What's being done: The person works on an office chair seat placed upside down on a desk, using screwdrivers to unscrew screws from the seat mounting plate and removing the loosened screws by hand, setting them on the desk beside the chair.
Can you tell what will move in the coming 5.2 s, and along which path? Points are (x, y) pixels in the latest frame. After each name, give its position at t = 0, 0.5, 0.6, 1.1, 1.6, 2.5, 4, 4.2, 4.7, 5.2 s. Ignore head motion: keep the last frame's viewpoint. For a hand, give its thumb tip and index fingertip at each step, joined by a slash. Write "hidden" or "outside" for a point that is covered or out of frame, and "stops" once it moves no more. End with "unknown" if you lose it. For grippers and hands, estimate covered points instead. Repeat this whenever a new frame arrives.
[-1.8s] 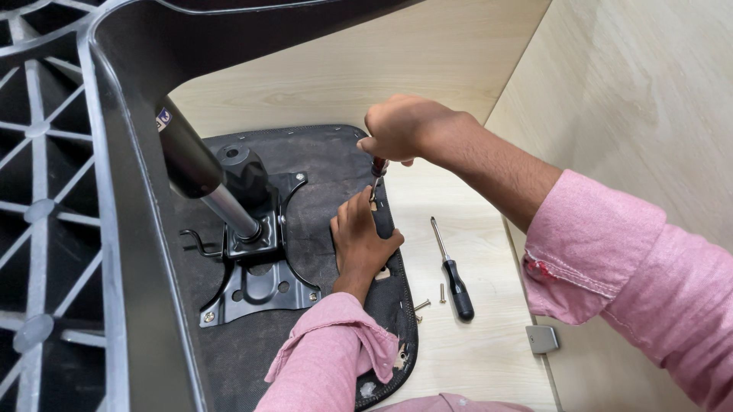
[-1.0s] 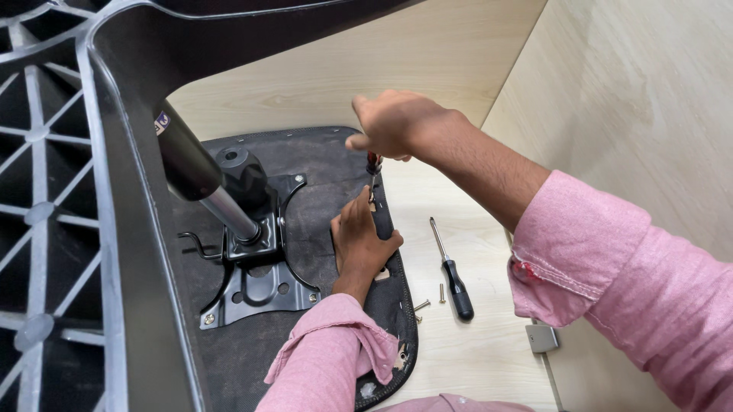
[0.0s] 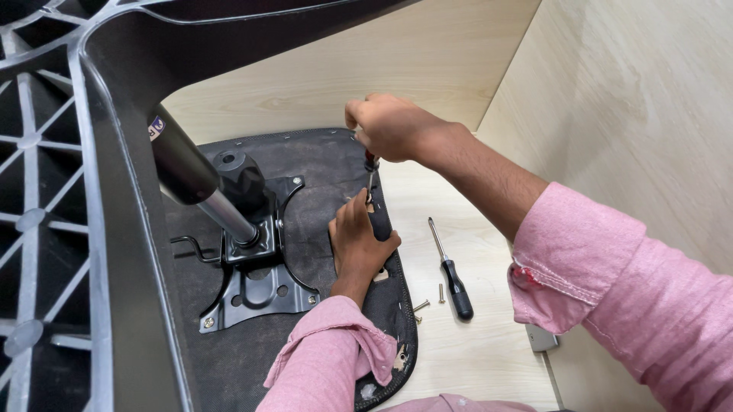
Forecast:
red and black screwdriver: (371, 160) (370, 165) (371, 166) (371, 167) (362, 175) (366, 173) (362, 158) (364, 152) (364, 152) (398, 178)
right hand: (365, 127)/(356, 125) (356, 142)/(359, 133) (368, 146)/(348, 133) (373, 157)/(358, 153) (338, 156)/(322, 145) (348, 158)/(351, 124) (349, 150)/(339, 112) (362, 144)/(346, 109) (354, 153)/(346, 120) (394, 170)/(405, 151)

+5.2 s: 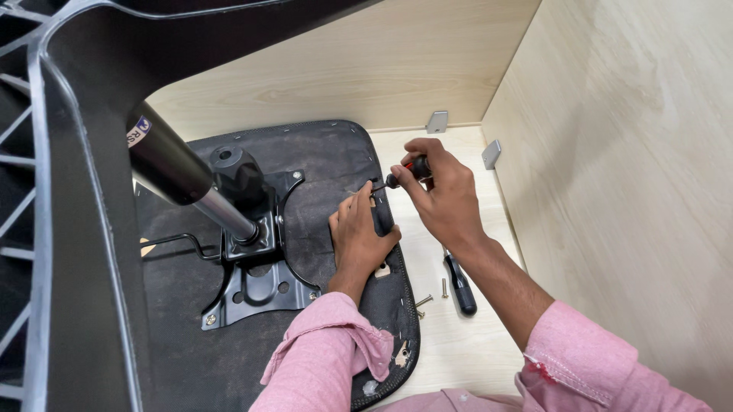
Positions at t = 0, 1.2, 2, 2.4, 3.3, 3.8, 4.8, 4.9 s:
red and black screwdriver: (401, 176) (445, 206) (438, 223) (435, 234) stops
black-handled screwdriver: (455, 269) (455, 269) (455, 269) (436, 278) (428, 282) stops
left hand: (396, 234)/(367, 183) (391, 231)/(371, 188) (392, 227)/(364, 186) (375, 209)/(369, 188) (361, 180)/(349, 177) (370, 199)/(359, 198) (371, 194)/(365, 192) (373, 192)/(361, 194)
right hand: (396, 168)/(409, 148) (438, 240)/(437, 230) (435, 246)/(437, 252) (439, 260)/(438, 254) stops

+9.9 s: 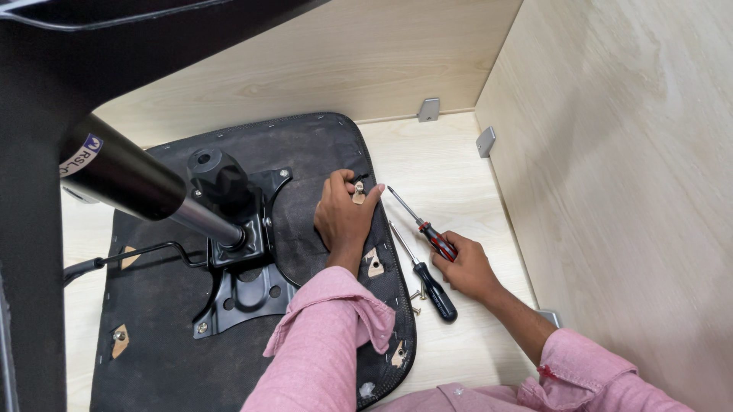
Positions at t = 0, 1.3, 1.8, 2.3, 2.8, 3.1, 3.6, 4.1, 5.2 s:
red and black screwdriver: (429, 232) (433, 226) (433, 224) (432, 208) (424, 149) (396, 145) (387, 155) (366, 150) (360, 151)
right hand: (432, 256)/(434, 252) (434, 253)/(435, 249) (433, 252)/(432, 248) (435, 230)/(430, 228) (426, 141)/(440, 115) (407, 137)/(420, 109) (391, 152)/(398, 123) (359, 150)/(346, 98) (345, 143)/(335, 106)

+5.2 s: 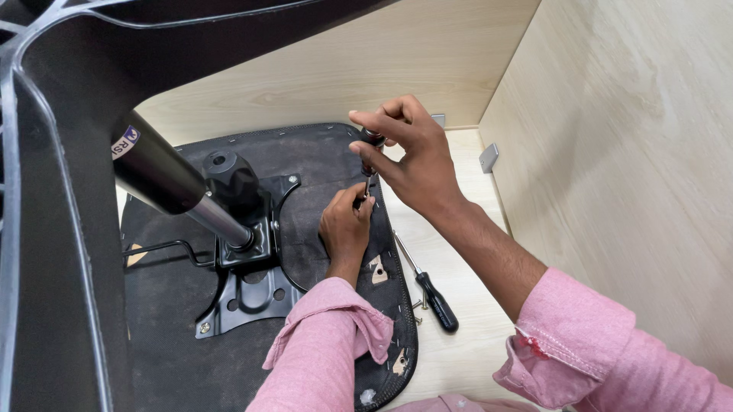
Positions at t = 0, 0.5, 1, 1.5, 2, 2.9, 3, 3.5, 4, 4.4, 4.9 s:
red and black screwdriver: (369, 158) (365, 153) (365, 152) (358, 148) (359, 153) (361, 150) (360, 155) (358, 151) (354, 154) (364, 162) (350, 165)
right hand: (354, 150)/(348, 115) (363, 142)/(349, 94) (352, 150)/(343, 115) (359, 146)/(340, 113) (343, 150)/(336, 120) (351, 135)/(340, 110) (343, 138)/(336, 116) (353, 127)/(326, 104) (333, 155)/(321, 142) (356, 139)/(362, 140) (323, 164)/(333, 139)

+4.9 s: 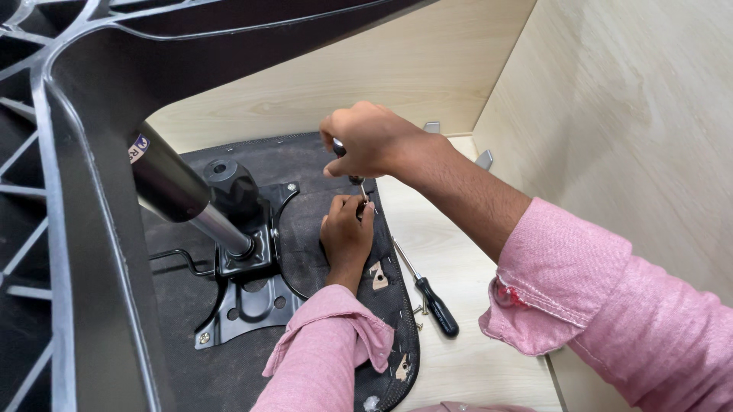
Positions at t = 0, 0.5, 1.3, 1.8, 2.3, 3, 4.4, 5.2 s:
red and black screwdriver: (354, 174) (365, 178) (368, 167) (356, 169) (361, 171) (351, 182) (360, 193) (368, 170)
right hand: (327, 174)/(336, 149) (376, 164)/(367, 172) (352, 148)/(376, 147) (359, 167)/(346, 157) (333, 154)/(358, 144) (364, 179)/(346, 176) (354, 157)/(319, 141) (364, 173)/(351, 143)

